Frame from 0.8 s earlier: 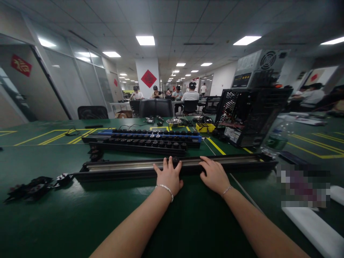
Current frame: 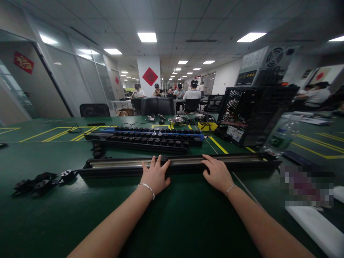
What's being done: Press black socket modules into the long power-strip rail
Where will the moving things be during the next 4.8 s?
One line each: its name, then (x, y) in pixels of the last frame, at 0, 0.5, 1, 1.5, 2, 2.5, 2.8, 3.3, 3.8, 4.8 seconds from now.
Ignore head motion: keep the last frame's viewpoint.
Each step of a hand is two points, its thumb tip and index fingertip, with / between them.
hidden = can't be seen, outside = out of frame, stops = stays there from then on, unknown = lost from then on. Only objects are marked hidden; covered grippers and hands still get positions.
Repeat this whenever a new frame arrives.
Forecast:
black socket module: (164, 160) (162, 160) (159, 160) (150, 160) (144, 160) (139, 160) (135, 160) (132, 161) (127, 161) (115, 161)

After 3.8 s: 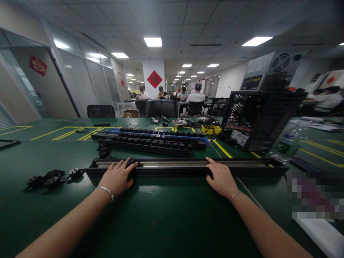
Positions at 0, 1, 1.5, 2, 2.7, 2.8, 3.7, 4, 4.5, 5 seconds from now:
black socket module: (131, 162) (120, 161) (113, 161) (107, 161) (97, 162) (96, 162) (91, 162) (83, 164) (80, 166) (67, 170)
left hand: (132, 179)/(137, 162) (121, 179)/(126, 163) (114, 178)/(118, 163) (108, 179)/(111, 163) (98, 177)/(102, 163) (97, 177)/(102, 163) (90, 176)/(94, 163) (86, 175)/(87, 163) (86, 173)/(87, 163) (71, 176)/(72, 169)

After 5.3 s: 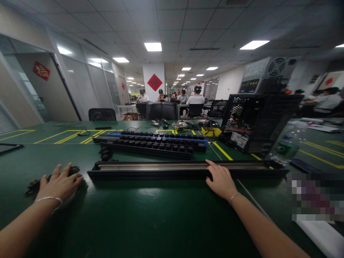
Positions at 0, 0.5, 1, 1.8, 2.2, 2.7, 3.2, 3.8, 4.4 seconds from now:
black socket module: (74, 172) (70, 179) stops
black socket module: (275, 166) (275, 166) (272, 163) (268, 165) (263, 164) (260, 166) (253, 165) (250, 165) (235, 165)
left hand: (80, 177)/(80, 174) (143, 171)/(144, 162) (149, 178)/(150, 169) stops
right hand: (209, 177)/(207, 173) (213, 169)/(210, 165) (268, 161)/(289, 162) (261, 162)/(268, 165) (256, 163)/(264, 165) (253, 163)/(260, 166) (246, 162)/(253, 165) (246, 161)/(248, 165) (241, 163)/(239, 167)

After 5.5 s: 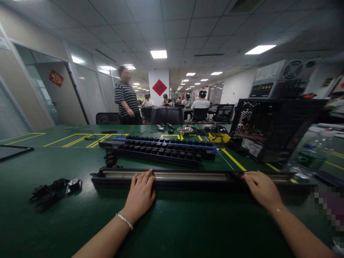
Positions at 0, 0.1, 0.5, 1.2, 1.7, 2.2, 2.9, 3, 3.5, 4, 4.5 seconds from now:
black socket module: (238, 176) (235, 175) (222, 175) (203, 175) (197, 175) (191, 174) (186, 174) (186, 174) (185, 173) (180, 173) (169, 174)
left hand: (152, 189)/(155, 180) (152, 189)/(155, 179) (152, 189)/(156, 179) (151, 190)/(158, 174) (152, 191)/(159, 175) (157, 193)/(167, 180) (182, 188)/(192, 177) (184, 187)/(193, 175) (186, 186)/(192, 175) (180, 186)/(186, 175) (166, 186)/(175, 174)
right hand: (244, 176)/(240, 178) (241, 176)/(238, 179) (228, 177)/(226, 180) (211, 185)/(206, 180) (206, 187)/(200, 179) (199, 192)/(195, 179) (200, 196)/(191, 179) (200, 195)/(192, 178) (199, 189)/(194, 180) stops

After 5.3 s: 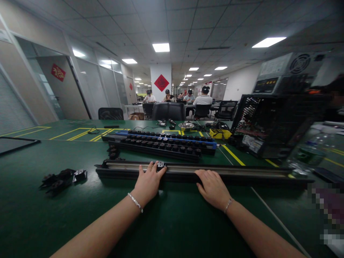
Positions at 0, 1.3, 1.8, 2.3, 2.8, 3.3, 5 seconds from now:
black socket module: (160, 166) (141, 165) (136, 164) (121, 163) (102, 164) (84, 166) (92, 166)
black power-strip rail filled with sockets: (155, 149) (155, 149) (155, 149) (155, 149) (155, 149) (155, 149) (158, 142)
left hand: (156, 179)/(166, 166) (133, 179)/(145, 166) (129, 178)/(141, 165) (114, 178)/(125, 164) (99, 177)/(106, 164) (87, 176)/(88, 166) (116, 140)/(114, 141)
right hand: (199, 182)/(194, 173) (198, 182)/(195, 173) (199, 181)/(194, 173) (198, 181)/(194, 172) (197, 179)/(195, 173) (196, 177)/(196, 174) (207, 155)/(209, 147)

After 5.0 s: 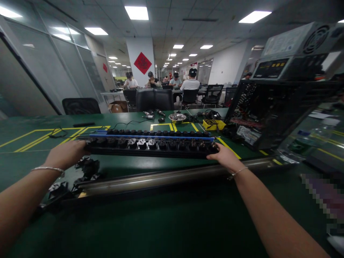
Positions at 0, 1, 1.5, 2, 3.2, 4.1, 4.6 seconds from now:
black power-strip rail filled with sockets: (148, 147) (201, 194) (193, 182) (195, 185) stops
left hand: (88, 150)/(85, 150) (124, 220)/(122, 210) (133, 205)/(125, 193) unknown
right hand: (207, 156)/(207, 146) (274, 189)/(268, 182) (261, 177)/(258, 169) (249, 220)/(247, 194) (237, 236)/(228, 208) (179, 210)/(177, 185) (187, 205)/(179, 184)

